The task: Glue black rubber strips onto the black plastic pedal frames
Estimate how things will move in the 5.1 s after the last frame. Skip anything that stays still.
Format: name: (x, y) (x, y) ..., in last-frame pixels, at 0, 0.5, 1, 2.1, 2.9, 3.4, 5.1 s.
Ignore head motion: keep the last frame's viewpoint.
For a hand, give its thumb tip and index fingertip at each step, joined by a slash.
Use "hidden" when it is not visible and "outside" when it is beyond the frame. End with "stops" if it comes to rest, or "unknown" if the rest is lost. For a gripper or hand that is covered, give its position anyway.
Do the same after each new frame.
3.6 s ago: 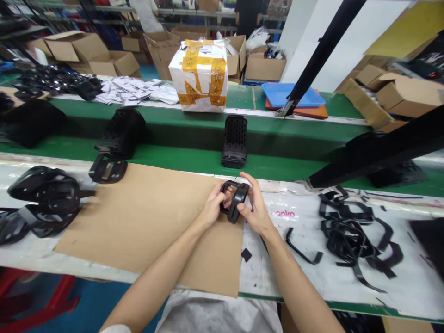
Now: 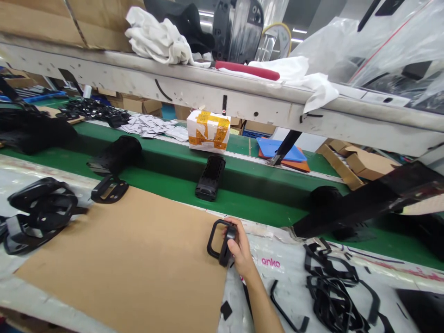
black plastic pedal frame with loop handle: (222, 242) (223, 240) (223, 241) (222, 241) (231, 238) (226, 238) (222, 237)
right hand: (230, 238)/(226, 220) (228, 238)/(225, 220) (229, 237)/(227, 219) (213, 244)/(220, 223) (223, 248)/(235, 223) (214, 248)/(224, 222) (236, 293)/(228, 297)

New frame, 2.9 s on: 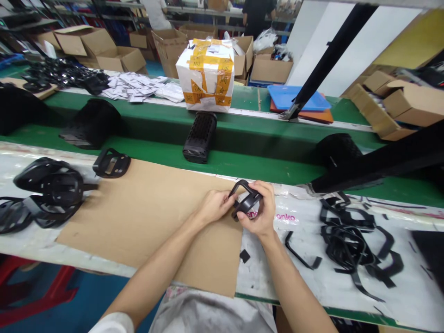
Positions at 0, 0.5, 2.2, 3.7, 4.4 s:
black plastic pedal frame with loop handle: (246, 201) (239, 201) (235, 200) (212, 207) (222, 212)
left hand: (236, 195)/(226, 206) (233, 197)/(230, 200) (217, 200)/(225, 186) (222, 195)/(218, 198) (223, 194)/(225, 195)
right hand: (238, 211)/(249, 186) (229, 211)/(237, 186) (253, 247)/(246, 249) (222, 206)/(220, 200) (226, 201)/(224, 195)

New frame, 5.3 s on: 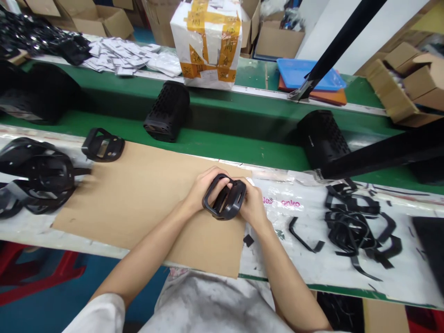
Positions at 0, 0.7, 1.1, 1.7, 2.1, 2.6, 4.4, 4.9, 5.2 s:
black plastic pedal frame with loop handle: (224, 196) (226, 197) (227, 176) (233, 184) (236, 187) (239, 186) (233, 184) stops
hammer with white-wrapped head and black grip: hidden hidden hidden (262, 215) (253, 235) (271, 226) (263, 216) (261, 217) (259, 213)
left hand: (228, 178)/(228, 180) (227, 178)/(228, 181) (222, 175)/(216, 182) (221, 180)/(224, 169) (220, 184)/(226, 166) (221, 186)/(225, 166) (218, 180)/(225, 169) unknown
right hand: (231, 185)/(225, 182) (230, 186)/(228, 185) (231, 183)/(225, 185) (261, 220)/(261, 213) (253, 232)/(247, 234) (266, 230)/(260, 232) (260, 223)/(260, 214) (258, 214)/(256, 203) (256, 211)/(257, 204)

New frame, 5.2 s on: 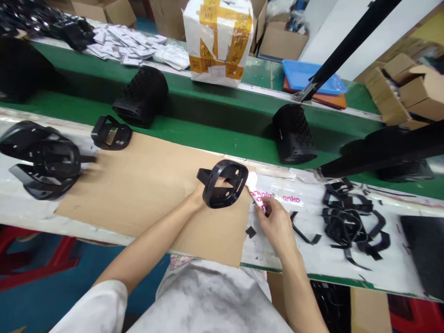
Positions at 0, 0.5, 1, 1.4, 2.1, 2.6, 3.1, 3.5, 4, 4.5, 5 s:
black plastic pedal frame with loop handle: (240, 180) (241, 180) (245, 182) (244, 183) (244, 183) (237, 183) (229, 184) (242, 191) (258, 190) (251, 194) (241, 189)
hammer with white-wrapped head and black grip: (263, 206) (260, 224) (290, 213) (280, 214) (265, 221) (268, 211) (270, 216) (272, 221) stops
right hand: (259, 205)/(260, 199) (257, 213)/(248, 210) (287, 213)/(276, 208) (273, 213)/(265, 220) (261, 213)/(258, 205) (264, 208)/(262, 198) (241, 192)/(243, 188) (233, 195)/(237, 198) (242, 200)/(235, 199) (260, 193)/(264, 175) (241, 193)/(245, 193)

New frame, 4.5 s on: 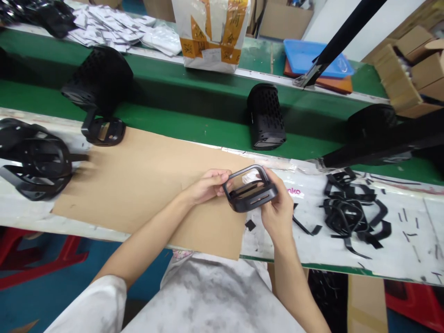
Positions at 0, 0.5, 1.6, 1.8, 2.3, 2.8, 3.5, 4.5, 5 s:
black plastic pedal frame with loop handle: (250, 188) (239, 183) (230, 175) (231, 174) (241, 177) (242, 177) (243, 176) (228, 186) (234, 199)
hammer with white-wrapped head and black grip: (271, 215) (271, 215) (270, 209) (269, 219) (260, 221) (262, 218) (266, 217) (265, 204) (268, 208)
left hand: (231, 174)/(226, 187) (231, 178)/(224, 183) (220, 171)/(215, 175) (221, 172)/(219, 173) (224, 177)/(230, 165) (225, 178)/(231, 164) (225, 176)/(229, 163) (227, 172)/(224, 182) (234, 181)/(234, 175)
right hand: (259, 186)/(263, 168) (239, 188)/(243, 186) (266, 210)/(266, 205) (269, 214)/(263, 221) (255, 219)/(250, 209) (263, 217)/(255, 222) (259, 216)/(254, 225) (261, 201)/(260, 188) (235, 183)/(232, 174)

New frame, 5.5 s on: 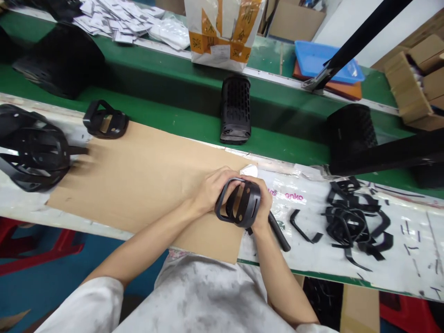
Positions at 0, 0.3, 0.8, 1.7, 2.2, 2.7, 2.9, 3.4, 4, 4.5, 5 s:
black plastic pedal frame with loop handle: (238, 202) (238, 203) (237, 198) (249, 183) (246, 198) (243, 199) (242, 198) (248, 200) (240, 197) (252, 179) (249, 178)
left hand: (237, 182)/(242, 180) (236, 181)/(239, 182) (236, 179)/(240, 177) (240, 179)/(225, 185) (238, 184)/(227, 200) (239, 175)/(229, 193) (239, 175)/(229, 193) (240, 180)/(229, 201) (239, 175)/(228, 193) (236, 178)/(237, 175) (233, 172)/(235, 177)
right hand: (242, 187)/(241, 179) (241, 187)/(241, 182) (237, 183)/(237, 181) (242, 182)/(267, 161) (252, 181)/(251, 174) (249, 182)/(250, 172) (249, 182)/(250, 171) (250, 179)/(249, 176) (239, 182)/(241, 174) (244, 182)/(236, 187) (238, 186)/(235, 201)

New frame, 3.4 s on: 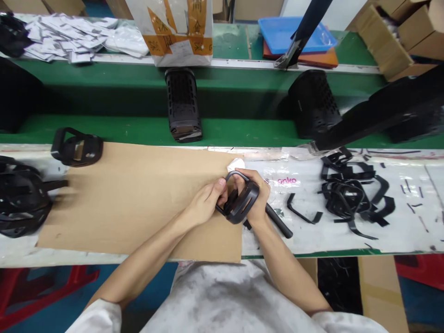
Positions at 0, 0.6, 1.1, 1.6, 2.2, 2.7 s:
black plastic pedal frame with loop handle: (237, 197) (229, 196) (236, 175) (232, 175) (227, 182) (222, 182)
left hand: (223, 179)/(219, 202) (222, 173)/(216, 194) (219, 178)/(221, 174) (211, 173)/(218, 176) (209, 165)/(219, 178) (205, 166)/(208, 179)
right hand: (235, 175)/(234, 172) (224, 180)/(225, 171) (228, 180)/(223, 186) (223, 185)/(224, 200) (220, 183)/(235, 164) (225, 178)/(223, 168)

